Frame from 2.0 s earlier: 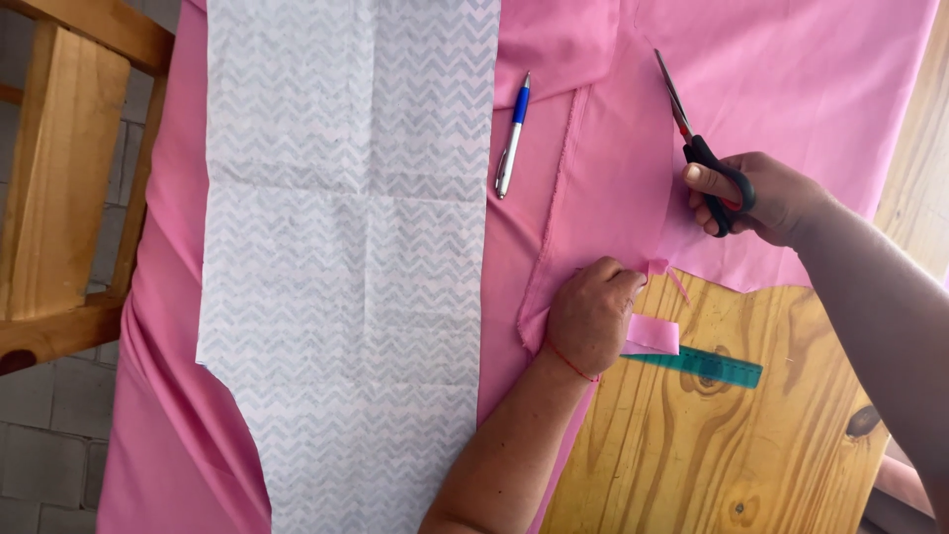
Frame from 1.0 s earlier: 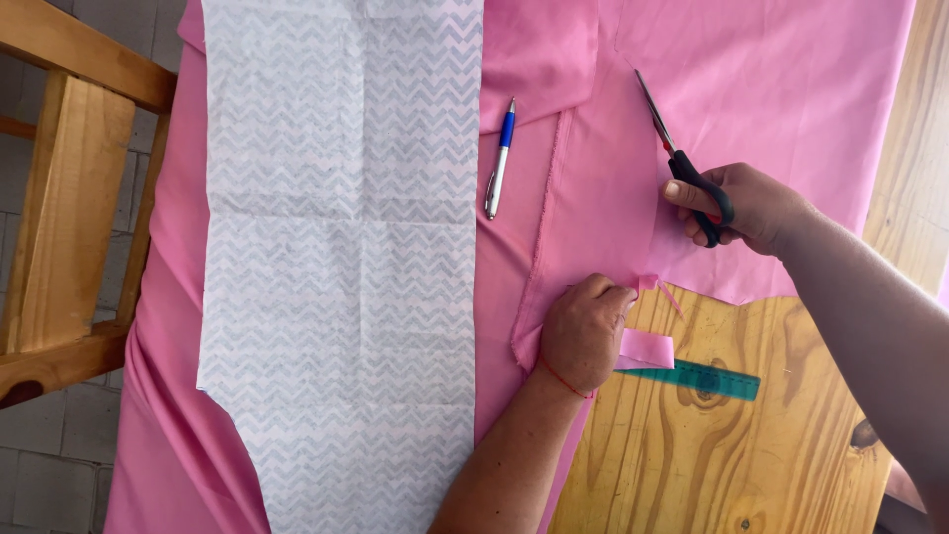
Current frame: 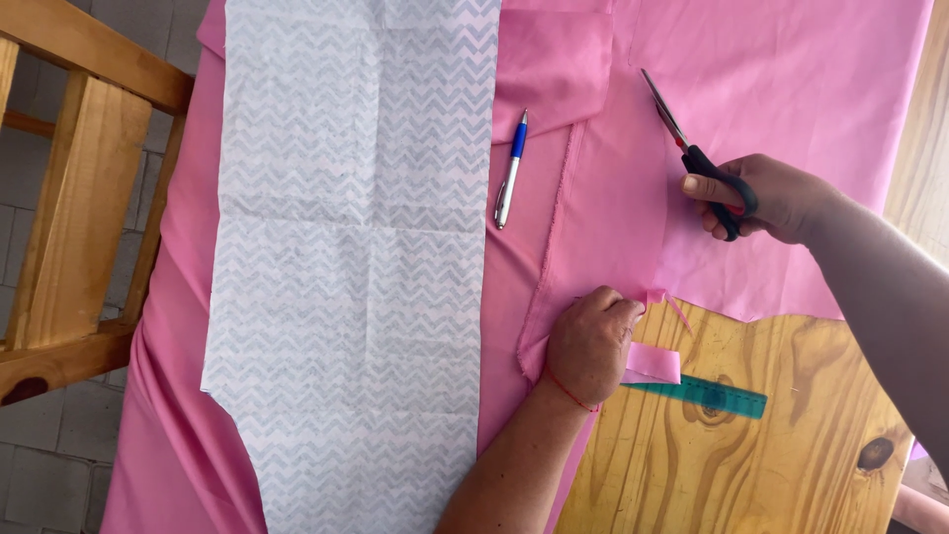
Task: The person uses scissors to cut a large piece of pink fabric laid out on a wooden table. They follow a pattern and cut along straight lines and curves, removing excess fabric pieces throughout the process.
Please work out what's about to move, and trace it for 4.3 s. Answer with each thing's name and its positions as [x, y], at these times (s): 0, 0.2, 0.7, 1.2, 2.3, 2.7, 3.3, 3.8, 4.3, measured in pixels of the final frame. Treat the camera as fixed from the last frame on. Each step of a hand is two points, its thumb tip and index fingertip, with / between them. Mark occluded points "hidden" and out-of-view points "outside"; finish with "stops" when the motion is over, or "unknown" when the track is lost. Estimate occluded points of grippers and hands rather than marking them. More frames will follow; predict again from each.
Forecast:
black-handled scissors: [692, 154] [695, 149] [696, 148] [700, 138] [698, 135] [696, 134] [706, 128] [705, 116] [700, 113]
right hand: [679, 185]/[707, 218] [684, 179]/[710, 207] [686, 180]/[718, 204] [693, 172]/[725, 187] [690, 170]/[720, 188] [686, 173]/[724, 180] [696, 172]/[743, 182] [704, 156]/[737, 159] [697, 154]/[732, 158]

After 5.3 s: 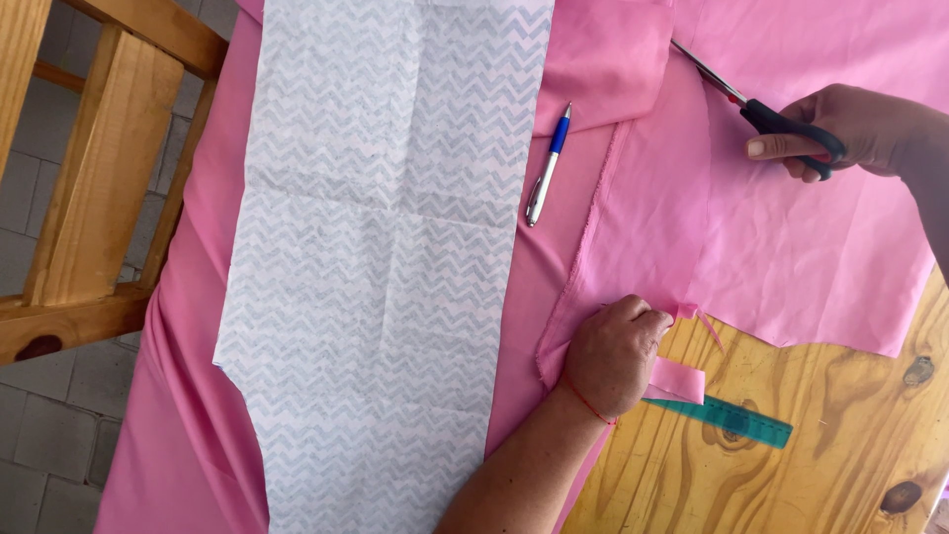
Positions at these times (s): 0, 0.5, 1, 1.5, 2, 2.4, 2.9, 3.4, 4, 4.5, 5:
black-handled scissors: [753, 111] [895, 247] outside outside outside outside outside outside outside outside outside
left hand: [642, 332]/[659, 332] [656, 320]/[661, 317] [759, 259]/[772, 245] [947, 394]/[917, 316] [877, 454]/[843, 392] [895, 438]/[841, 369] outside/[903, 174] outside outside outside outside

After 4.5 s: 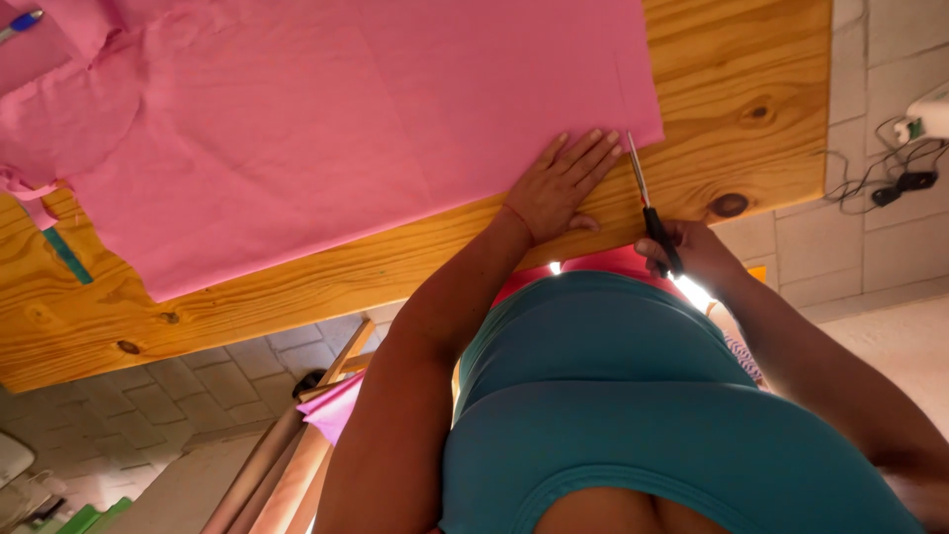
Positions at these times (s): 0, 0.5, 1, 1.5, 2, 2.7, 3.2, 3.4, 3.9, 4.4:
black-handled scissors: [651, 215] [642, 206] [646, 200] [646, 201] [647, 197] [648, 199] [647, 199] [645, 192] [644, 187] [645, 180]
right hand: [629, 247]/[647, 259] [624, 233]/[639, 254] [626, 231]/[642, 248] [626, 229]/[643, 248] [627, 227]/[642, 246] [628, 228]/[646, 247] [628, 229]/[645, 248] [626, 222]/[643, 242] [627, 214]/[641, 235] [627, 208]/[643, 228]

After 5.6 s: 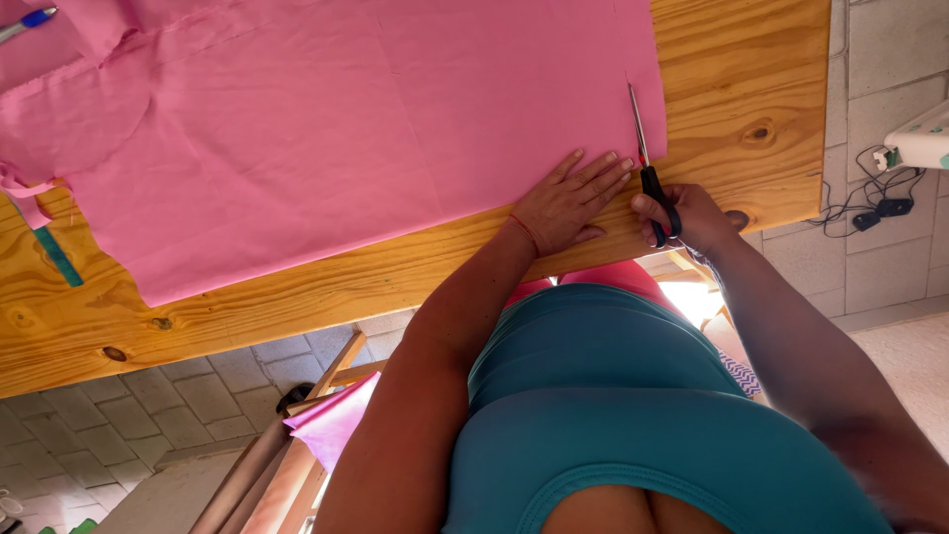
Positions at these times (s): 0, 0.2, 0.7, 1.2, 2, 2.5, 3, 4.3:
black-handled scissors: [648, 171] [648, 171] [645, 156] [646, 148] [643, 139] [640, 129] [643, 129] [636, 104]
left hand: [608, 235]/[630, 176] [609, 236]/[630, 177] [610, 235]/[631, 177] [609, 237]/[630, 178] [596, 181]/[599, 156] [594, 133]/[558, 45] stops
right hand: [628, 197]/[641, 221] [630, 198]/[644, 219] [626, 184]/[641, 207] [625, 173]/[639, 198] [623, 163]/[638, 188] [621, 158]/[634, 181] [622, 156]/[637, 177] [617, 131]/[637, 151]

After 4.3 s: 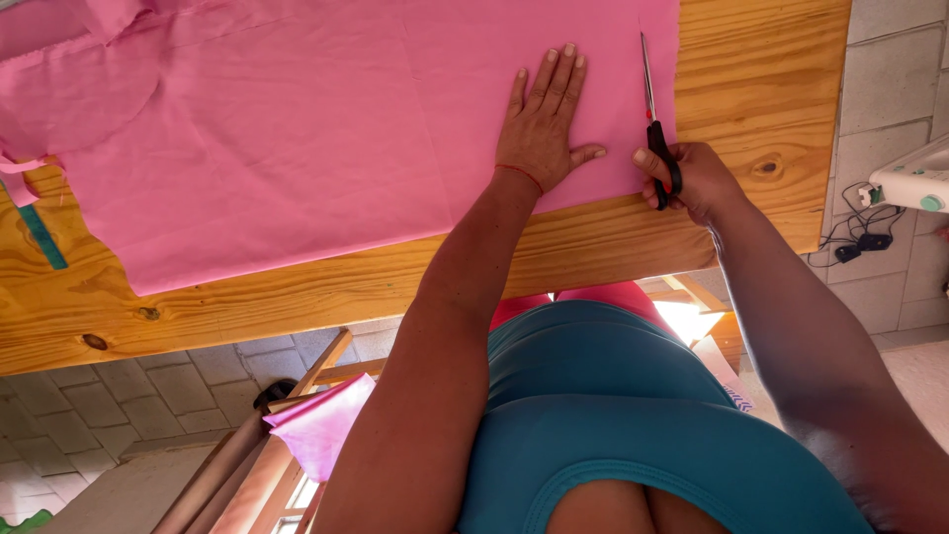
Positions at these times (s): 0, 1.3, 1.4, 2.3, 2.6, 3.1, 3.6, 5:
black-handled scissors: [654, 126] [655, 100] [655, 101] [653, 84] [653, 74] [653, 59] [651, 55] [650, 17]
right hand: [633, 151]/[651, 172] [634, 128]/[653, 152] [634, 128]/[654, 150] [633, 110]/[652, 134] [633, 101]/[653, 123] [630, 85]/[649, 112] [628, 77]/[647, 109] [621, 36]/[642, 78]

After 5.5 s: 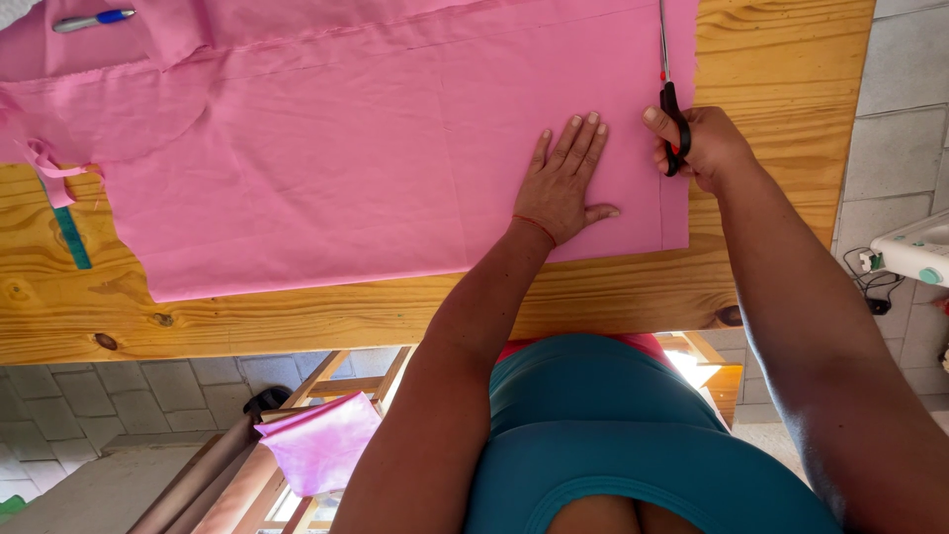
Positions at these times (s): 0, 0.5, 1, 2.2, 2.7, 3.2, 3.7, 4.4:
black-handled scissors: [667, 88] [669, 77] [668, 77] outside outside outside outside outside
left hand: [618, 216]/[605, 129] [622, 210]/[605, 129] [622, 211]/[605, 129] [689, 162]/[683, 57] stops
right hand: [638, 105]/[658, 141] [644, 95]/[659, 122] [644, 96]/[657, 119] [781, 14]/outside [769, 13]/outside [768, 13]/outside [768, 12]/outside [757, 16]/outside

